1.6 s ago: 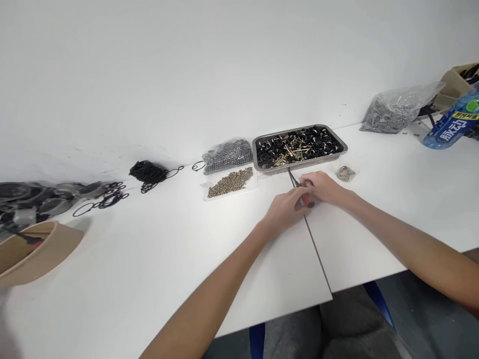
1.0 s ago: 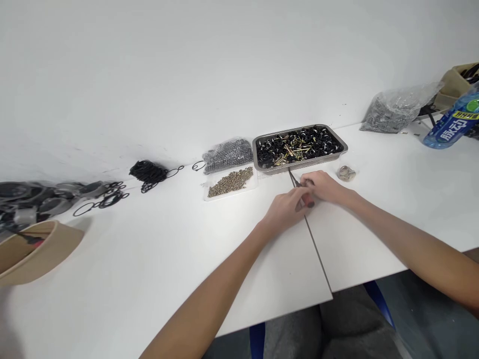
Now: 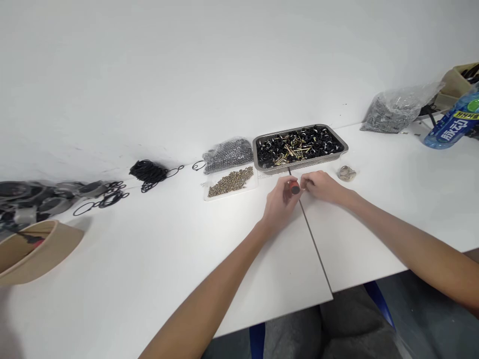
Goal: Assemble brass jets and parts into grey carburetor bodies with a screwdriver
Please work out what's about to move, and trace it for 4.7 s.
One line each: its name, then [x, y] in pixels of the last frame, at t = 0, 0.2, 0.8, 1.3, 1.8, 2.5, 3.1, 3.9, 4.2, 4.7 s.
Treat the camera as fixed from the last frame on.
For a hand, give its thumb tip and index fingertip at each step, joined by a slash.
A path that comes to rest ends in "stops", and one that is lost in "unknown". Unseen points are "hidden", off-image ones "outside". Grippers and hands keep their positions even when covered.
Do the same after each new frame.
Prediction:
red-handled screwdriver: [293, 183] [300, 189] [303, 191] [301, 192] [299, 190] stops
left hand: [300, 191]/[296, 182] [304, 201]/[306, 192] [304, 206]/[310, 200] [303, 207]/[308, 202] [301, 199]/[304, 199] stops
right hand: [311, 184]/[303, 192] [311, 185]/[304, 192] [311, 185]/[304, 191] [311, 184]/[303, 191] [312, 183]/[302, 191] [311, 183]/[304, 191] [309, 184]/[296, 170] [304, 181]/[297, 169] stops

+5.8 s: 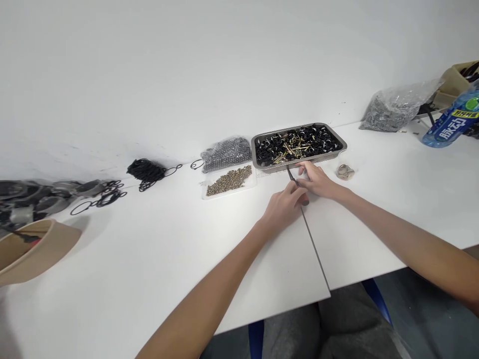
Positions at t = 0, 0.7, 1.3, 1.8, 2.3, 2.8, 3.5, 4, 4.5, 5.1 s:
red-handled screwdriver: [298, 188] [302, 193] [287, 189] [274, 187] [273, 184] [276, 185] [270, 185] [273, 185] [274, 185] [269, 188]
left hand: [299, 197]/[304, 197] [302, 203]/[309, 200] [290, 198]/[291, 192] [265, 195]/[266, 189] [260, 188]/[262, 186] [264, 188]/[267, 183] [247, 192]/[251, 200] [252, 194]/[253, 203] [253, 194]/[253, 202] [246, 195]/[246, 202]
right hand: [299, 179]/[296, 168] [302, 178]/[297, 170] [309, 172]/[302, 174] [315, 174]/[306, 177] [316, 173]/[306, 177] [315, 174]/[304, 177] [307, 177]/[308, 173] [311, 169]/[311, 184] [322, 181]/[315, 182] [324, 180]/[326, 183]

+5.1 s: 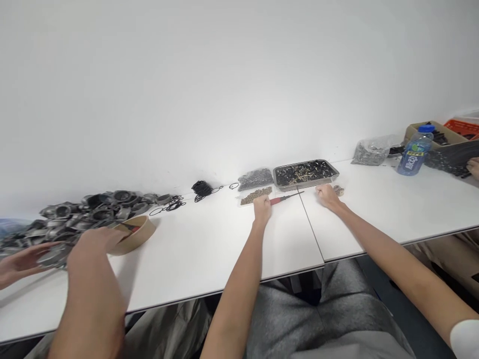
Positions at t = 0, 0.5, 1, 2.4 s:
left hand: [266, 204]/[266, 207] [268, 198]/[270, 204] [272, 197]/[272, 204] [272, 191]/[270, 189]

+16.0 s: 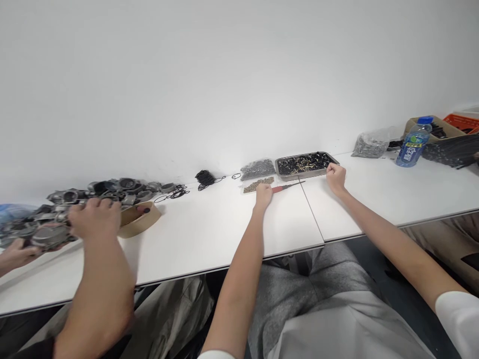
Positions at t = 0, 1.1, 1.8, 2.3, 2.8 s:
left hand: [273, 182]/[272, 181] [270, 186]/[268, 189] [271, 187]/[267, 189] unknown

